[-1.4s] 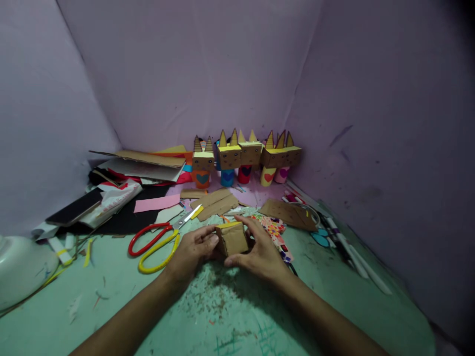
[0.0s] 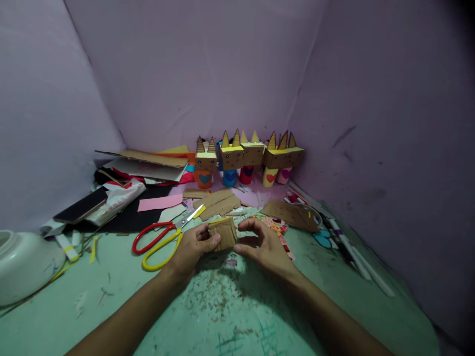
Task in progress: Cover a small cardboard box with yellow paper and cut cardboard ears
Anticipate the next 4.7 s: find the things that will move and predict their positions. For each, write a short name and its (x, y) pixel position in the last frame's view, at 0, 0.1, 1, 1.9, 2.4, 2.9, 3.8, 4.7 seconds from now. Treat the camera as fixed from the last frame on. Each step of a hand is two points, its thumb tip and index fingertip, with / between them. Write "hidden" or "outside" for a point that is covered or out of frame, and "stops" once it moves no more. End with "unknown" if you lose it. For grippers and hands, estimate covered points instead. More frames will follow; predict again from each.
small cardboard box with yellow top: (223, 235) (223, 235) (226, 235) (230, 233) (237, 222) (227, 238) (230, 232) (230, 238)
left hand: (224, 236)/(225, 223) (224, 238)/(225, 224) (223, 237)/(226, 219) (226, 240)/(217, 225) (227, 258)/(238, 238) (221, 237)/(218, 218) (232, 244)/(228, 231) (234, 251)/(231, 228)
right hand: (233, 248)/(238, 230) (233, 247)/(237, 236) (263, 219)/(262, 228) (243, 234)/(241, 231) (235, 234)/(240, 221) (236, 234)/(229, 221) (229, 250)/(234, 218) (225, 260)/(234, 217)

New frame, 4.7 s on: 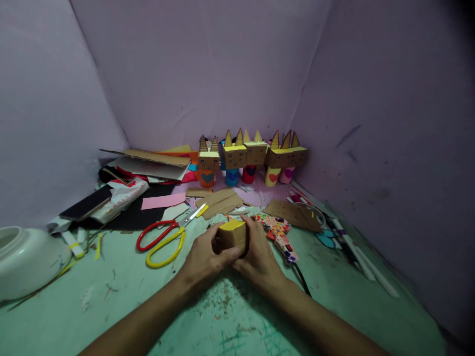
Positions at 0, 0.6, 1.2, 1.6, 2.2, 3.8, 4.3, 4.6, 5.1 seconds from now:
small cardboard box with yellow top: (232, 236) (232, 240) (230, 234) (228, 241) (211, 225) hidden hidden hidden (223, 228)
colorful patterned glue gun: (277, 229) (277, 229) (277, 229) (277, 229) (277, 229) (278, 198) (282, 183) (287, 184) (271, 192)
left hand: (237, 250)/(234, 226) (231, 257)/(232, 235) (232, 249)/(221, 224) (228, 260)/(229, 234) (211, 238)/(214, 221) unknown

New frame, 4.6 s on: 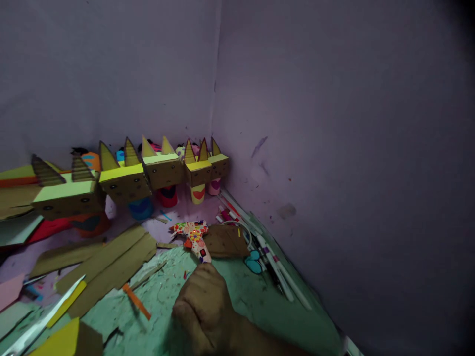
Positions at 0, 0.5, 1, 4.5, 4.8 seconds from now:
small cardboard box with yellow top: hidden outside outside (137, 338) (140, 343)
right hand: (175, 309)/(176, 322) (176, 298)/(173, 317) outside/(110, 328) (258, 224)/(253, 224) (266, 239)/(269, 244)

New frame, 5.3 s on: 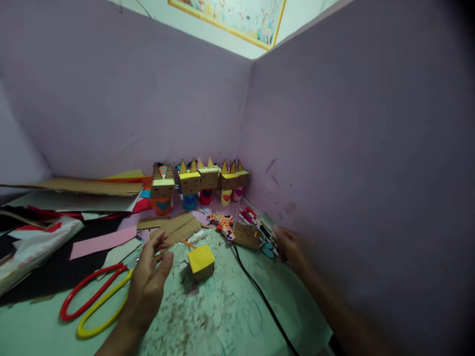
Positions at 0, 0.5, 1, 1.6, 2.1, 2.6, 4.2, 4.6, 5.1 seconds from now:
small cardboard box with yellow top: (201, 263) (201, 263) (201, 263) (201, 263) (201, 263) (206, 248) (199, 250) stops
colorful patterned glue gun: (223, 223) (223, 223) (223, 223) (231, 217) (226, 220) stops
brown cardboard strip: (152, 223) (152, 223) (152, 223) (152, 223) (152, 223) (152, 223) hidden (168, 255) (167, 277)
left hand: (171, 249)/(164, 231) (175, 252)/(174, 241) (174, 257)/(175, 246) (175, 259)/(177, 247) (168, 262)/(176, 251) (151, 249)/(155, 243) (139, 212)/(135, 209) (162, 260)/(167, 266) (176, 290)/(174, 296)

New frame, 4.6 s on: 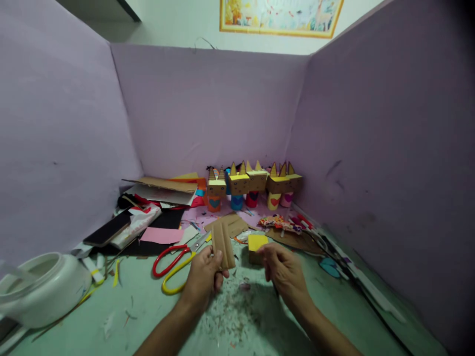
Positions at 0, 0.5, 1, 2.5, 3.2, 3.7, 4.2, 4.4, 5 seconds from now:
brown cardboard strip: (223, 244) (223, 263) (225, 264) (215, 242) (222, 245) (225, 247) (227, 257) (229, 255) (229, 261)
small dark blue scrap: hidden hidden hidden (235, 244) (243, 237) (258, 250) (261, 247) stops
left hand: (220, 246)/(222, 253) (232, 276)/(230, 281) (240, 288)/(237, 287) (209, 265)/(218, 250) (205, 263)/(216, 241) (211, 265)/(220, 245) (220, 270)/(229, 251) (218, 271)/(228, 250) (232, 275)/(243, 264)
right hand: (265, 243)/(257, 256) (230, 253)/(224, 254) (231, 250)/(232, 244) (236, 249)/(235, 251) (242, 245)/(242, 244) (242, 246)/(244, 259) (232, 254)/(253, 261) stops

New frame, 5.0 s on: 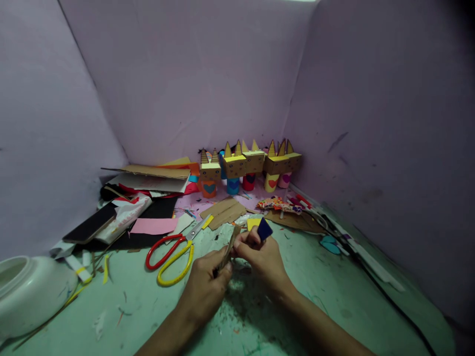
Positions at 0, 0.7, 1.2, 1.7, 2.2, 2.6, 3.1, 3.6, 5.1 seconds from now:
brown cardboard strip: (229, 248) (217, 238) (226, 246) (219, 240) (231, 249) (228, 243) (231, 247) (220, 271) (226, 250)
left hand: (232, 263)/(243, 251) (219, 243)/(221, 257) (224, 244)/(218, 264) (226, 248)/(225, 253) (227, 247)/(232, 269) (236, 257)/(230, 271) (204, 232)/(196, 253) (224, 250)/(216, 269) (226, 253)/(218, 264)
right hand: (234, 244)/(256, 244) (231, 252)/(243, 260) (227, 267)/(226, 270) (231, 244)/(234, 229) (230, 244)/(229, 251) (227, 247)/(226, 254) (228, 248)/(225, 249) (229, 257)/(215, 260) (225, 253)/(226, 256)

